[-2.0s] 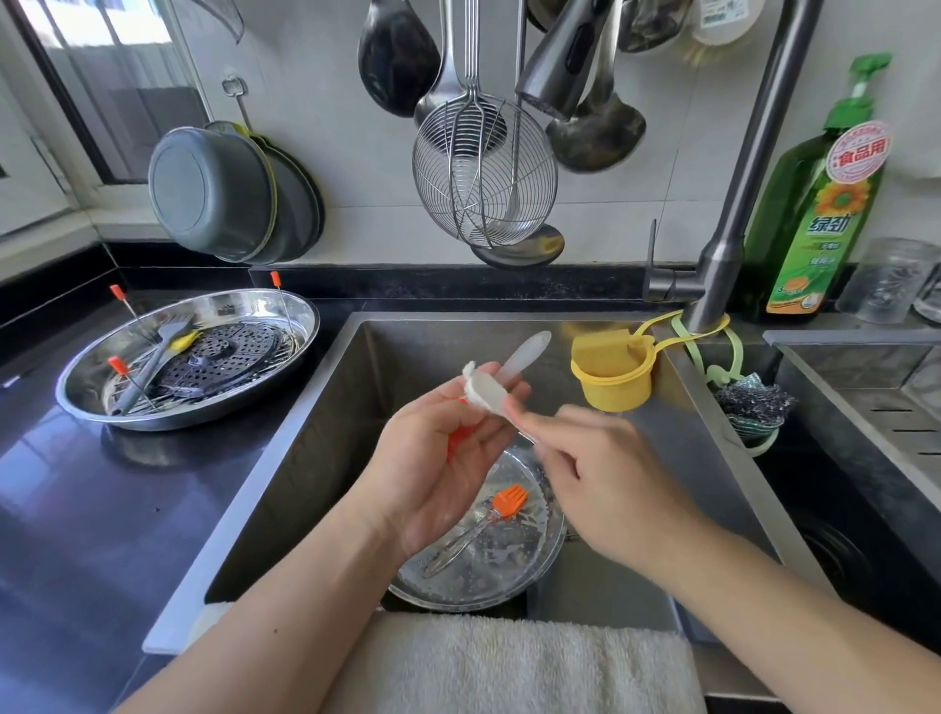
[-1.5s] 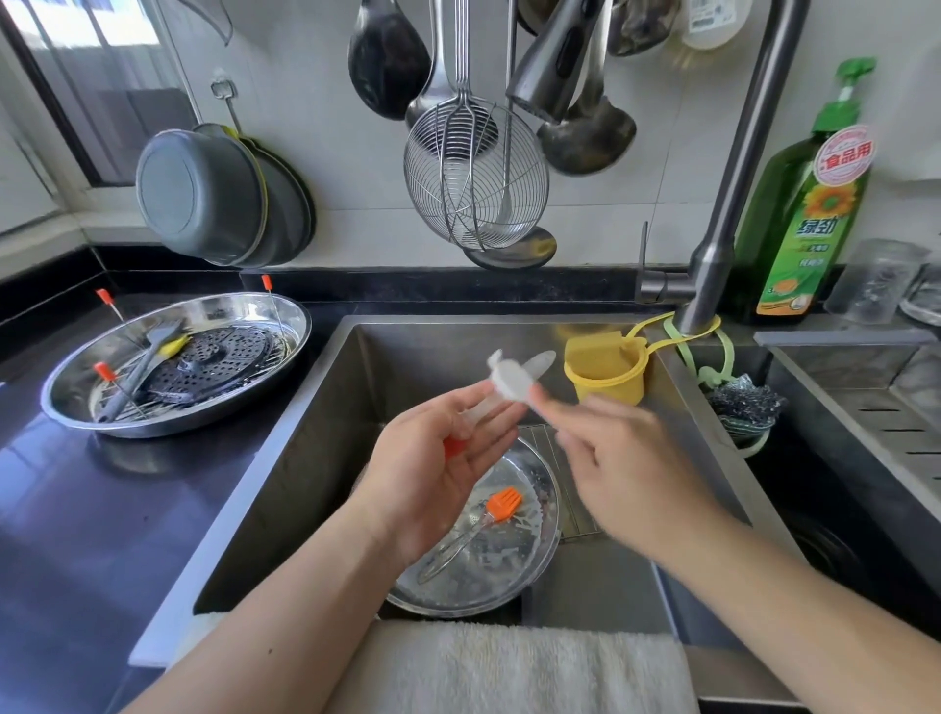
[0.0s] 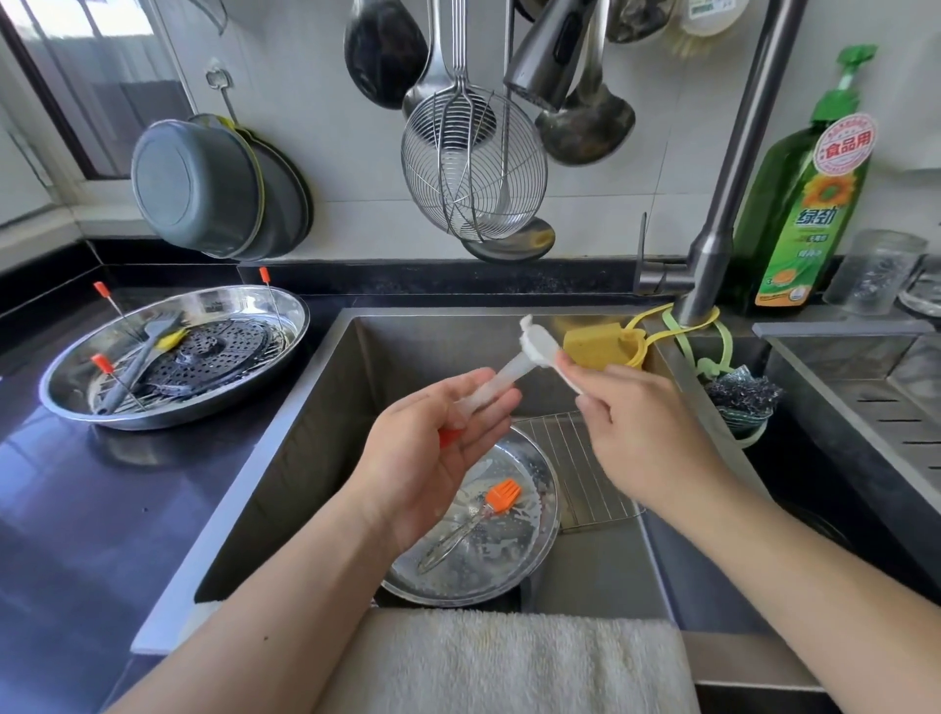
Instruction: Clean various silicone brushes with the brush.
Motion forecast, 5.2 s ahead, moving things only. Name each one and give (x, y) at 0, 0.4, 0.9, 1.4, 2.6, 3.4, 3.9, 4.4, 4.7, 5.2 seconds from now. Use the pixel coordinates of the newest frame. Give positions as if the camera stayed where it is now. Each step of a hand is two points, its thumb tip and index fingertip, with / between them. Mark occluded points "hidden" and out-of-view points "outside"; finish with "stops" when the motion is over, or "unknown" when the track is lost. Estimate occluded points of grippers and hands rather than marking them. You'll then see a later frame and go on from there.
small white scrubbing brush: (545, 350) (495, 391) (484, 402) (522, 372) (483, 415) (536, 388) (483, 428) (235, 312) (254, 328) (314, 325)
red silicone brush with clear handle: (488, 393) (504, 381) (504, 383) (493, 390) (494, 404) (478, 426) (445, 514) stops
gray silicone brush: (137, 364) (137, 364) (137, 364) (137, 364) (137, 364) (137, 364) (137, 364) (137, 364) (136, 345) (68, 277)
left hand: (462, 426)/(493, 381) (465, 424)/(498, 382) (475, 427)/(503, 379) (484, 431)/(513, 374) (482, 455)/(484, 456) (463, 428)/(487, 447) (412, 448)/(419, 455) (8, 329)/outside (133, 368)/(117, 375) (31, 301)/(35, 301)
right hand: (583, 391)/(554, 338) (545, 434)/(505, 381) (535, 448)/(491, 400) (561, 416)/(532, 359) (535, 452)/(493, 404) (570, 414)/(537, 374) (518, 444)/(481, 411) (268, 333)/(230, 306) (293, 351)/(253, 325) (353, 347)/(315, 318)

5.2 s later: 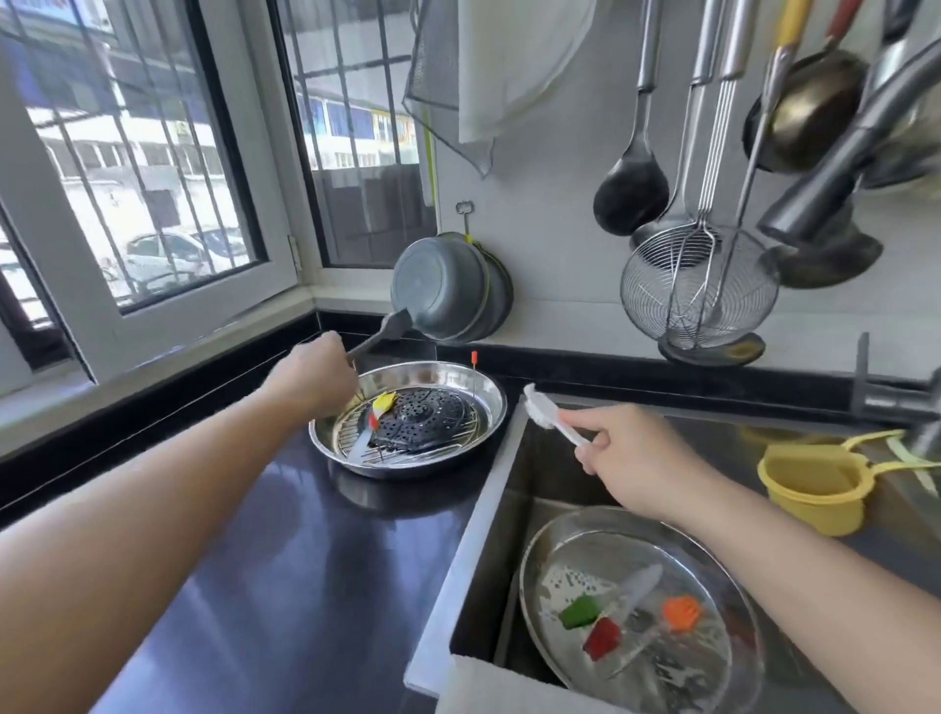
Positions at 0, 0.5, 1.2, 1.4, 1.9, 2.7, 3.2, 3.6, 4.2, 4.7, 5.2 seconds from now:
small white scrubbing brush: (548, 414) (801, 484) (750, 494) (763, 487) (747, 491) (698, 516) (712, 506) (747, 481) (709, 508) (710, 511) (740, 489)
gray silicone brush: (357, 350) (693, 499) (693, 525) (702, 527) (691, 526) (690, 513) (697, 526) (692, 518) (680, 543) (681, 541) (690, 522)
left hand: (337, 367)/(336, 367) (687, 531)/(702, 547) (688, 524)/(689, 565) (697, 528)/(694, 569) (684, 527)/(693, 573) (685, 519)/(713, 551) (687, 529)/(717, 570) (676, 520)/(707, 559) (688, 522)/(730, 535) (684, 526)/(711, 553) (725, 546)/(760, 512)
right hand: (583, 438)/(549, 407) (844, 527)/(811, 465) (814, 547)/(756, 483) (824, 533)/(771, 476) (803, 537)/(754, 481) (786, 576)/(722, 516) (786, 565)/(727, 507) (809, 534)/(759, 479) (777, 556)/(725, 503) (775, 560)/(726, 507) (789, 537)/(760, 479)

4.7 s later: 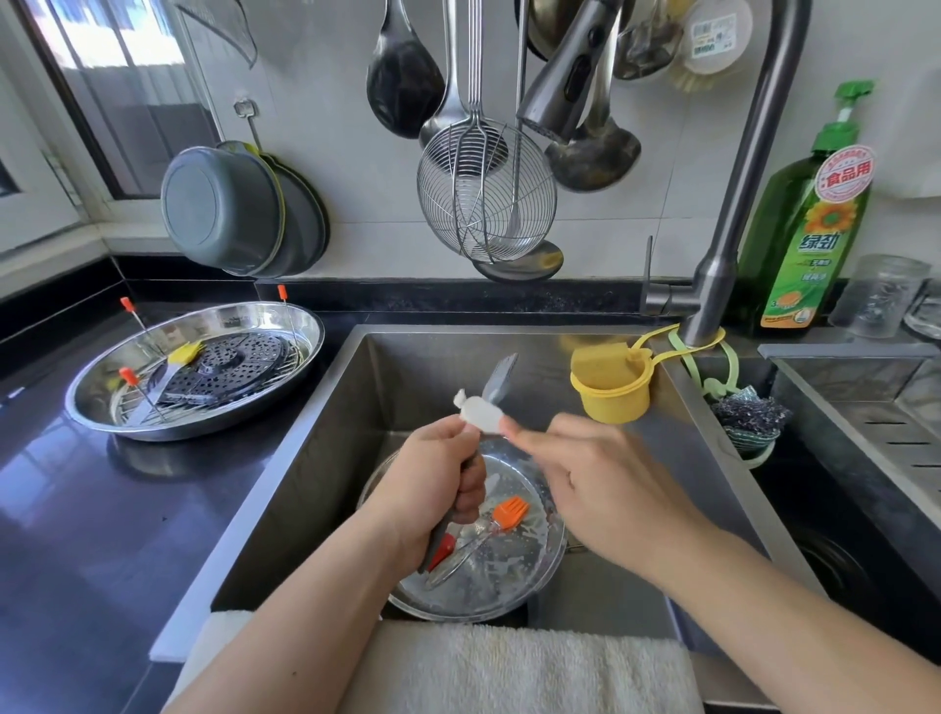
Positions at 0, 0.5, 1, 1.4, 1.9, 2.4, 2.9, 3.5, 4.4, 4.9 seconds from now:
small white scrubbing brush: (487, 417) (511, 391) (486, 404) (433, 484) (431, 491) (443, 479) (458, 442) (487, 415) (549, 366) (539, 383)
gray silicone brush: (469, 449) (469, 430) (465, 423) (443, 429) (431, 420) (434, 422) (457, 422) (480, 423) (488, 429) (494, 425)
left hand: (470, 434)/(487, 455) (491, 447)/(525, 411) (461, 422)/(517, 398) (418, 379)/(493, 387) (445, 397)/(465, 379) (449, 399)/(471, 383) (437, 392)/(497, 400) (511, 424)/(530, 418) (494, 446)/(495, 461) (482, 434)/(504, 448)
right hand: (541, 451)/(498, 411) (554, 428)/(524, 380) (536, 442)/(499, 396) (491, 508)/(436, 482) (491, 506)/(437, 481) (502, 495)/(453, 468) (513, 465)/(466, 435) (535, 447)/(497, 409) (584, 412)/(563, 364) (580, 414)/(552, 373)

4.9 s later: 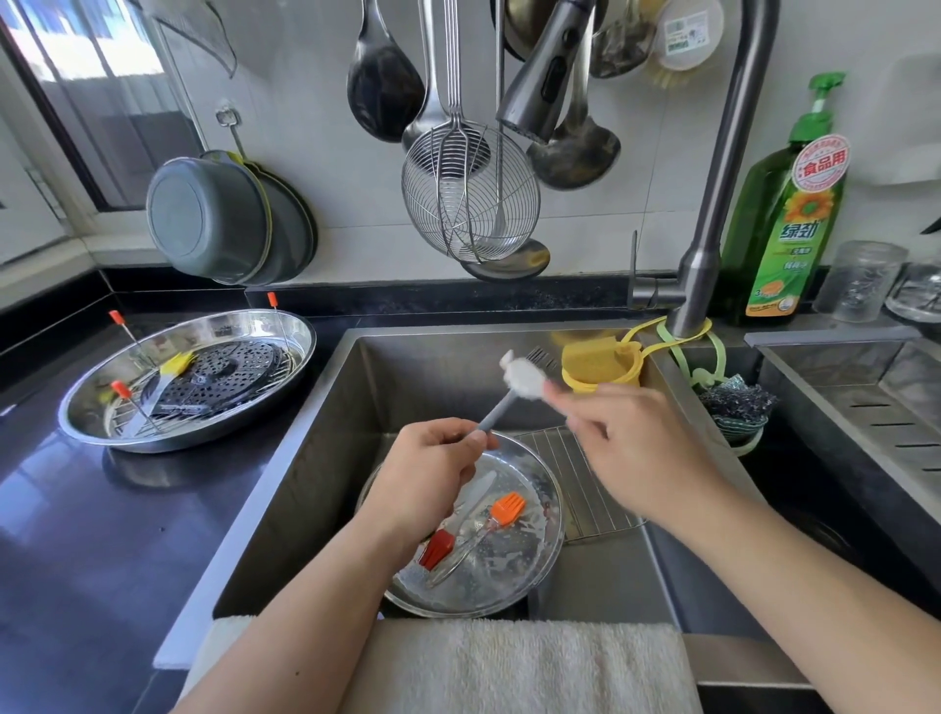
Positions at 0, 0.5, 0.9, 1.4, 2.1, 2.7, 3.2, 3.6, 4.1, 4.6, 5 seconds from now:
small white scrubbing brush: (529, 380) (554, 368) (540, 370) (555, 373) (565, 372) (487, 422) (494, 411) (438, 450) (424, 466) (476, 412) (435, 445)
gray silicone brush: (487, 423) (489, 421) (483, 418) (493, 432) (490, 428) (485, 410) (481, 419) (460, 400) (448, 385) (466, 357) (461, 357)
left hand: (476, 433)/(497, 445) (476, 429)/(496, 445) (468, 429)/(492, 448) (476, 434)/(495, 459) (471, 437)/(491, 456) (481, 443)/(486, 460) (474, 473)/(521, 419) (404, 368)/(493, 387) (369, 368)/(467, 374) (443, 402)/(466, 376) (436, 405)/(464, 371)
right hand: (570, 409)/(541, 369) (588, 401)/(561, 362) (582, 408)/(552, 365) (595, 402)/(561, 366) (599, 397)/(568, 362) (536, 459)/(494, 413) (538, 448)/(501, 402) (501, 479)/(450, 443) (483, 510)/(427, 477) (522, 451)/(487, 399) (494, 476)/(447, 440)

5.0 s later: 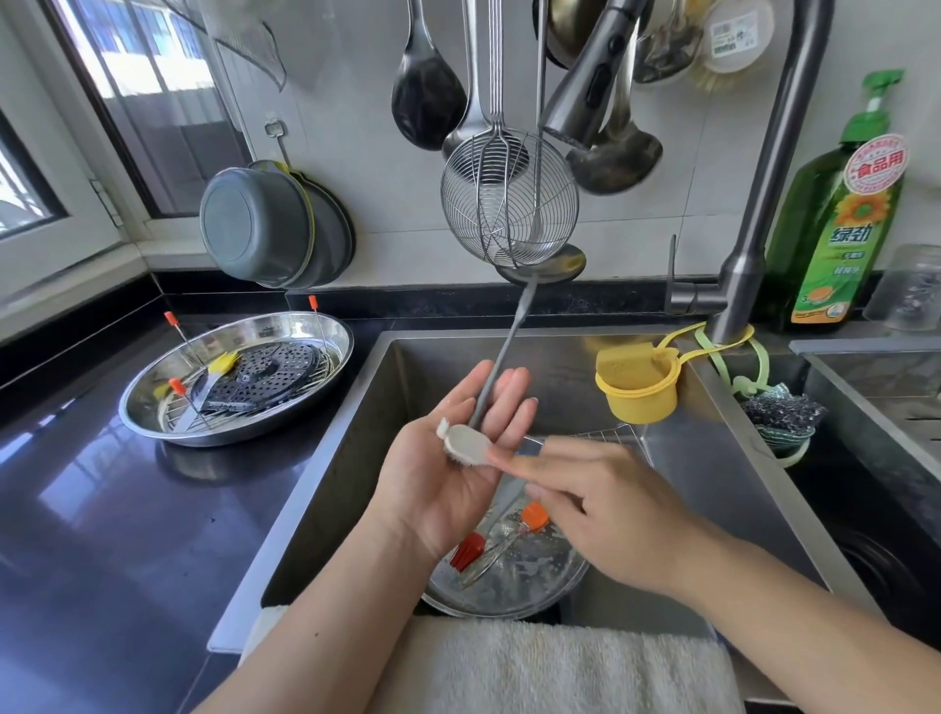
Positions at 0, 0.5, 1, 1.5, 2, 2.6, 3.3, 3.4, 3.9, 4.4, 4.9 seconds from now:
small white scrubbing brush: (473, 448) (531, 376) (548, 379) (569, 363) (541, 381) (607, 344) (527, 399) (545, 383) (470, 475) (520, 407) (608, 354)
gray silicone brush: (498, 361) (539, 352) (520, 369) (539, 386) (529, 416) (532, 398) (511, 410) (522, 403) (474, 407) (501, 432) (524, 419)
left hand: (473, 408)/(501, 375) (505, 411)/(533, 376) (508, 421)/(542, 398) (510, 416)/(547, 412) (525, 467)/(553, 460) (516, 428)/(537, 454) (502, 410)/(535, 439) (507, 412)/(546, 423) (478, 416)/(509, 405) (511, 436)/(532, 427) (506, 427)/(535, 443)
right hand: (532, 479)/(486, 442) (573, 424)/(544, 375) (587, 426)/(561, 373) (606, 403)/(585, 351) (580, 428)/(557, 371) (636, 391)/(620, 332) (576, 436)/(543, 385) (588, 423)/(558, 371) (530, 492)/(481, 462) (570, 441)/(532, 399) (646, 392)/(624, 346)

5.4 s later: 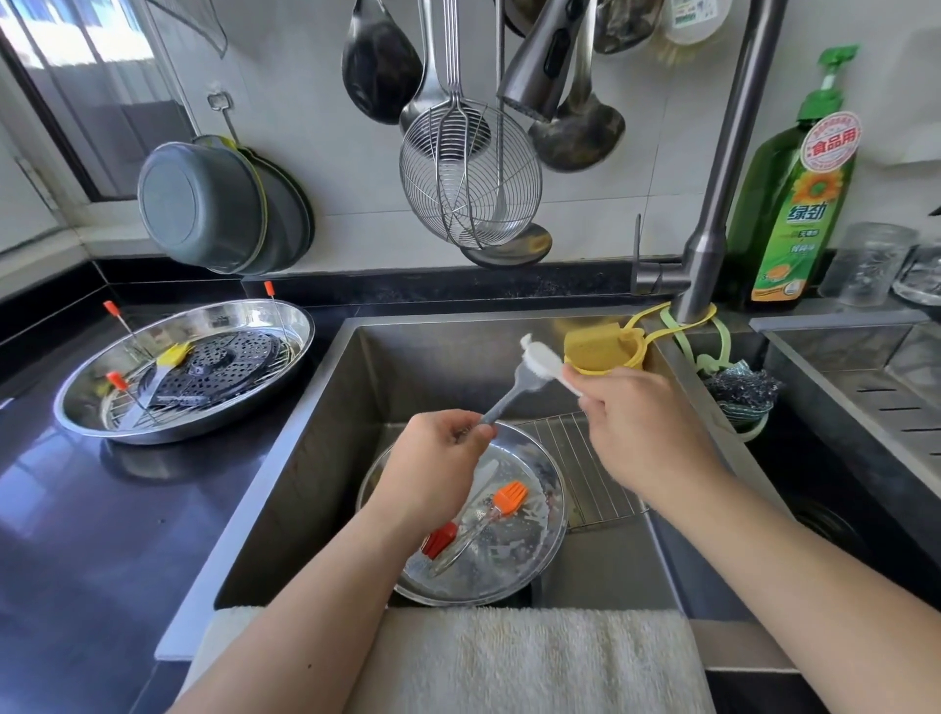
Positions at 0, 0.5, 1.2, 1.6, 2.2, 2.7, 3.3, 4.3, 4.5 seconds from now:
small white scrubbing brush: (548, 364) (550, 377) (500, 414) (331, 370) (367, 367) (524, 342) (509, 376) (551, 366) (576, 359)
gray silicone brush: (490, 415) (487, 421) (482, 492) stops
yellow silicone brush with clear handle: (151, 384) (151, 384) (151, 384) (151, 384) (136, 372) (377, 359) (493, 412) (500, 415) (504, 415)
left hand: (485, 417)/(501, 425) (474, 429)/(491, 441) (409, 454)/(419, 447) (76, 413)/(79, 437) (107, 391)/(114, 405) (370, 390)/(382, 397) (471, 435)/(490, 454) (474, 426)/(500, 445) (477, 420)/(503, 417)
right hand: (585, 390)/(558, 357) (589, 403)/(558, 373) (535, 425)/(503, 406) (367, 383)/(335, 371) (404, 380)/(372, 365) (563, 374)/(533, 338) (549, 414)/(508, 367) (592, 399)/(554, 358) (592, 388)/(578, 389)

